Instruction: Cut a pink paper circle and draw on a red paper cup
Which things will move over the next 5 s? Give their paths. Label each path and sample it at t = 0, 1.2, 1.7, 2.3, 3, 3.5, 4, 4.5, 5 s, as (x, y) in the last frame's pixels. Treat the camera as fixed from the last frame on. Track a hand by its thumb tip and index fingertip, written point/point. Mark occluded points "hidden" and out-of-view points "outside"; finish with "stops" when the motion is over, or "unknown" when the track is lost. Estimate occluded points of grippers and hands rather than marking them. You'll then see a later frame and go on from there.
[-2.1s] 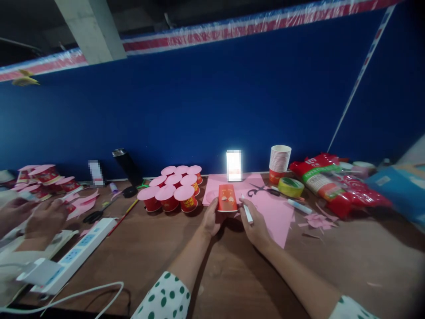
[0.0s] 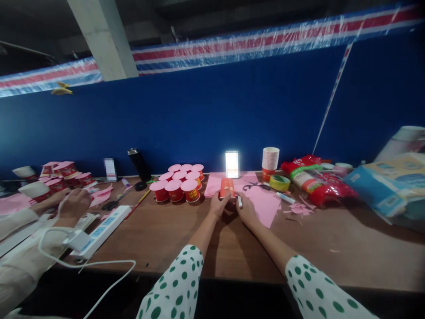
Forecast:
left hand: (229, 193)/(225, 190) (230, 195)/(225, 189) (232, 197)/(226, 188) (233, 198)/(226, 189) (233, 198)/(227, 190) (233, 198)/(228, 192) (233, 199)/(228, 193) (232, 196)/(226, 192) (221, 189)/(227, 189)

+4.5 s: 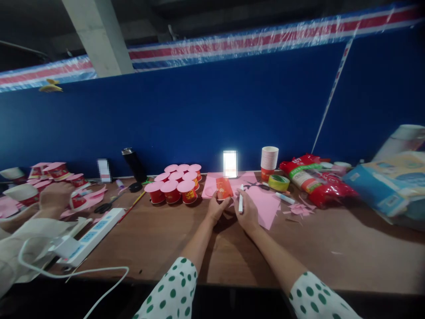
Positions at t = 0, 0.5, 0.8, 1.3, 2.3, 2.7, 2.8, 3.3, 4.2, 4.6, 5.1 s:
red paper cup: (224, 189) (226, 189) (224, 188) (223, 188) (219, 188) (222, 189) (221, 189) (224, 177) (227, 182) stops
white marker pen: (241, 203) (240, 203) (238, 204) (236, 205) (236, 204) (242, 199) (243, 196) (252, 177) (245, 188) (243, 189) (242, 190)
left hand: (230, 197)/(225, 192) (219, 190)/(225, 190) (218, 190)/(224, 189) (217, 190)/(222, 190) (208, 188)/(218, 188) (212, 188)/(220, 189) (212, 188)/(220, 189) (214, 177)/(224, 178) (219, 181)/(228, 183) stops
right hand: (236, 199)/(235, 189) (235, 200)/(235, 189) (234, 201)/(233, 191) (233, 203)/(231, 193) (235, 204)/(230, 192) (234, 198)/(230, 195) (235, 194)/(232, 193) (247, 173)/(244, 182) (238, 186)/(236, 188) (236, 186)/(235, 189) (234, 188)/(232, 189)

